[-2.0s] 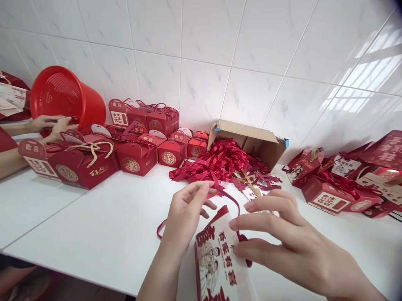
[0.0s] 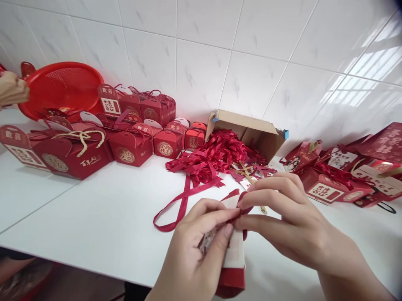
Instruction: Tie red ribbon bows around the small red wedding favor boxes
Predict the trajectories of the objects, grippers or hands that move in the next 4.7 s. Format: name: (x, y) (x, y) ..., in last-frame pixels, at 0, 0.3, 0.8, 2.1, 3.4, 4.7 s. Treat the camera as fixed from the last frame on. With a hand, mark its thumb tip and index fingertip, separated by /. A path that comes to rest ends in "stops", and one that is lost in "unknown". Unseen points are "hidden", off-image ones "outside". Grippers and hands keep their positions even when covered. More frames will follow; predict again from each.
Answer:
red and white gift box with cartoon family: (227, 249) (225, 250) (222, 249) (223, 235) (218, 228) (231, 228)
left hand: (231, 223)/(244, 209) (231, 218)/(235, 208) (230, 225)/(235, 218) (220, 232)/(238, 216) (212, 227)/(224, 224) (235, 229)/(232, 229)
right hand: (252, 219)/(238, 224) (252, 219)/(237, 224) (253, 218)/(238, 225) (234, 223)/(236, 218) (226, 229)/(221, 215) (241, 223)/(237, 226)

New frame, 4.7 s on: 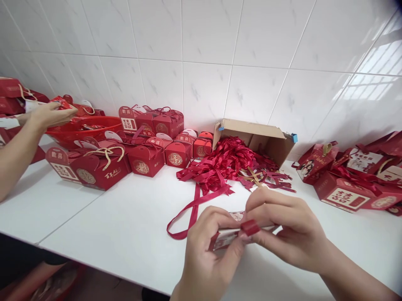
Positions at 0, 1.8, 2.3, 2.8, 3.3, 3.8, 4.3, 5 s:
red and white gift box with cartoon family: (237, 232) (244, 232) outside (365, 159) (358, 160) stops
left hand: (243, 234)/(241, 234) (224, 220)/(200, 186) unknown
right hand: (248, 227)/(244, 230) (258, 207)/(258, 202) outside (361, 166)/(371, 164) (254, 174)/(254, 166) (249, 181)/(246, 174) (257, 173)/(254, 172) (270, 167)/(266, 167)

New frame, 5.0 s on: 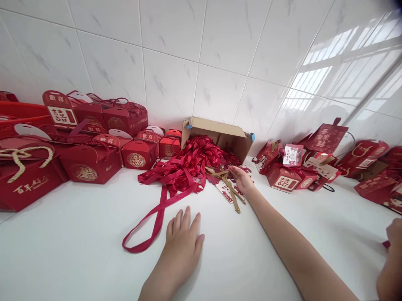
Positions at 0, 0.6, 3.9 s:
red satin ribbon: (148, 222) (154, 224) (156, 235)
left hand: (200, 235)/(199, 216) (142, 223)/(143, 224) (164, 244)/(158, 275)
right hand: (235, 165)/(232, 165) (240, 164)/(239, 166) (179, 255)/(185, 241)

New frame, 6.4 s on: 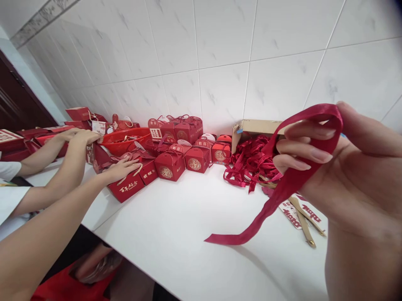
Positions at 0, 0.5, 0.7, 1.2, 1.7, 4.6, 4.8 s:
red satin ribbon: (289, 180) (297, 186) (297, 187) (298, 189) (301, 189) hidden hidden
large red favor box with gold rope: hidden hidden hidden (116, 208) (135, 231) (201, 185) (201, 184)
small red favor box with gold lettering: hidden hidden hidden (150, 189) (175, 214) (228, 183) (228, 181)
small red favor box with ribbon: hidden hidden hidden (118, 170) (141, 179) (218, 154) (218, 153)
right hand: (327, 111)/(336, 123) (334, 111)/(342, 119) (334, 111)/(339, 121) (331, 111)/(337, 121) (334, 111)/(348, 126) unknown

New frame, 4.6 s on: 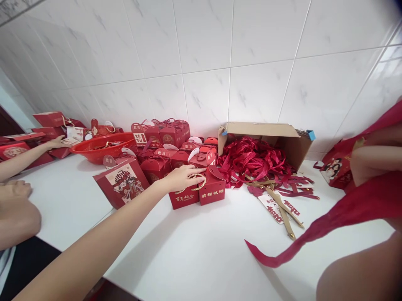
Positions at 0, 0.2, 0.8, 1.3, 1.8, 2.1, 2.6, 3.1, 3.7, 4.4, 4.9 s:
large red favor box with gold rope: (185, 191) (186, 189) (173, 176) stops
small red favor box with gold lettering: (212, 186) (211, 185) (200, 180) stops
red gift box with wedding couple picture: (123, 183) (123, 183) (123, 183) (132, 199) (191, 206) (197, 218) stops
gold handle strap: hidden hidden hidden hidden hidden hidden (260, 182) (258, 182) (257, 180) (255, 182) (243, 144)
left hand: (203, 178)/(204, 169) (203, 177)/(203, 168) (135, 175)/(118, 157) (131, 178)/(100, 158) (183, 190)/(156, 167) (188, 198)/(177, 182) (191, 199)/(191, 200) (193, 200)/(192, 203) stops

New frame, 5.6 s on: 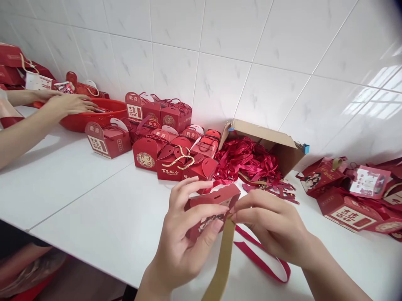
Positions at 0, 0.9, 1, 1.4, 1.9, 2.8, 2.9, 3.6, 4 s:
red gift box with wedding couple picture: (212, 211) (214, 211) (214, 211) (213, 215) (210, 215) (210, 217) (210, 217) (209, 222) (205, 218)
gold handle strap: (223, 259) (234, 280) (235, 281) (241, 279) (233, 260) (199, 251) (199, 249) (185, 210) (186, 215)
left hand: (212, 215)/(225, 208) (225, 243)/(227, 255) (227, 243)/(227, 257) (213, 223)/(206, 233) (200, 203)/(192, 192) (205, 199)/(206, 202) (205, 199)/(207, 201) (195, 220)/(197, 205) (181, 212)/(176, 194)
right hand: (247, 214)/(231, 226) (237, 252)/(237, 262) (238, 251)/(238, 262) (252, 255)/(241, 268) (235, 211)/(231, 218) (223, 203)/(219, 207) (222, 203)/(219, 207) (224, 200)/(223, 204) (222, 228)/(214, 232)

